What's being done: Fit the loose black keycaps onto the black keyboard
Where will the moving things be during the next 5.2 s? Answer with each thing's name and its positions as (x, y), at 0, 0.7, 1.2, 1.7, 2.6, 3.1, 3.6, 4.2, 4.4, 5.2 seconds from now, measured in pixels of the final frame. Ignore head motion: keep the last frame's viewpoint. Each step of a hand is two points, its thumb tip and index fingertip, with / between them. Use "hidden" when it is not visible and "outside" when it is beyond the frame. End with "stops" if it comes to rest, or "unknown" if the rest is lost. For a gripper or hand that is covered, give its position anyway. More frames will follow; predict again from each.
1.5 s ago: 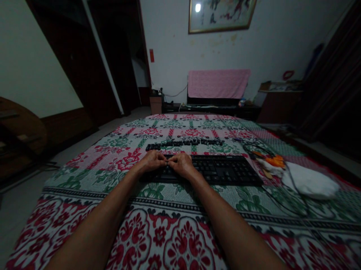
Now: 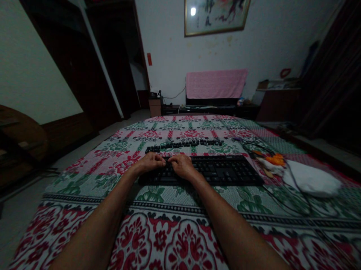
left hand: (166, 165)/(166, 166) (166, 166)/(165, 168) (165, 167)/(166, 167) (166, 166)/(166, 167) (165, 167)/(166, 166) (165, 167)/(167, 166) (165, 166)/(166, 166) (165, 166)/(166, 166) (160, 158)/(163, 157) (148, 164)/(151, 161)

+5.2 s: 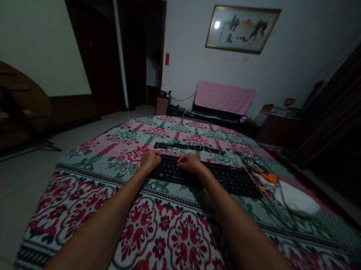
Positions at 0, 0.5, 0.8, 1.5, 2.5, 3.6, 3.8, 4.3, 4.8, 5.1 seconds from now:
left hand: (157, 157)/(159, 156) (158, 156)/(159, 156) (158, 156)/(159, 156) (162, 153)/(164, 151) (175, 156)/(175, 154) (171, 161)/(175, 161) (174, 161)/(176, 161) (174, 160)/(174, 163) stops
right hand: (179, 166)/(177, 165) (181, 166)/(177, 165) (182, 164)/(177, 162) (179, 165)/(177, 165) (178, 156)/(176, 155) (180, 158)/(179, 162) (181, 156)/(179, 158) (179, 158)/(177, 159) (178, 161)/(175, 158) (179, 163)/(177, 161)

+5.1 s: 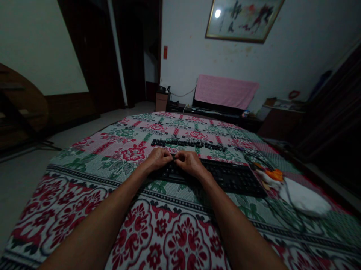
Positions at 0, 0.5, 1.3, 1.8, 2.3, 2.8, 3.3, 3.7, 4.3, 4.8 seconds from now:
left hand: (171, 158)/(170, 162) (172, 158)/(176, 154) (172, 161)/(174, 160) (171, 163)/(174, 164) stops

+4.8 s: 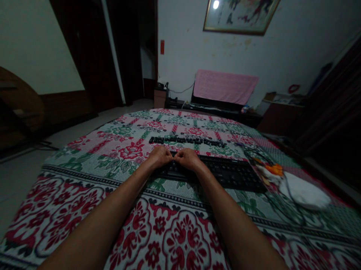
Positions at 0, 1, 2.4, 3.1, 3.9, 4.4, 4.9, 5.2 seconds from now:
black keycap: (173, 157) hidden (164, 146) (168, 153) (170, 154) (169, 153) (165, 153) (169, 155)
left hand: (172, 158)/(170, 161) (158, 145)/(159, 145) (165, 151)/(168, 147) (165, 159)/(169, 157) (168, 159)/(170, 159) (169, 158)/(171, 154) (162, 156)/(165, 156) (167, 158)/(170, 158)
right hand: (177, 158)/(176, 161) (185, 153)/(180, 152) (184, 153)/(180, 152) (183, 153)/(179, 152) (172, 159)/(171, 159) (172, 157)/(168, 156) (177, 155)/(171, 154) (177, 155)/(171, 155)

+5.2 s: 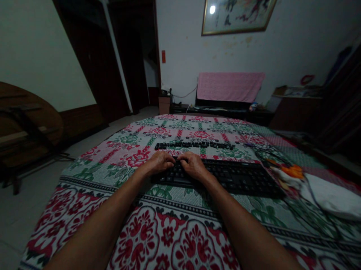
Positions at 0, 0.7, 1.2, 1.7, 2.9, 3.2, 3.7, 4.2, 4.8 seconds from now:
left hand: (172, 165)/(176, 164) (174, 158)/(173, 161) (174, 158)/(175, 157) (174, 158)/(173, 159) (174, 159)/(172, 164) (174, 160)/(171, 165) (172, 161)/(173, 160) (171, 164)/(173, 163) (171, 166)/(174, 165)

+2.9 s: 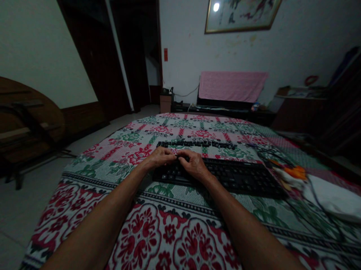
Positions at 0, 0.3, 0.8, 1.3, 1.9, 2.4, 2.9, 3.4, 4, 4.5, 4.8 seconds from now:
left hand: (177, 157)/(174, 162) (176, 158)/(173, 163) (174, 160)/(175, 159) (173, 162)/(175, 162) (173, 165)/(176, 164) (174, 162)/(175, 164) (177, 162)/(174, 164) (177, 162)/(174, 164) (164, 149)/(164, 149) (165, 146)/(166, 142) (165, 146)/(167, 146)
right hand: (181, 158)/(176, 155) (180, 160)/(176, 158) (179, 161)/(175, 159) (181, 160)/(176, 158) (180, 164)/(177, 163) (179, 163)/(177, 163) (179, 162)/(178, 165) (178, 163)/(178, 165) (183, 157)/(181, 160) stops

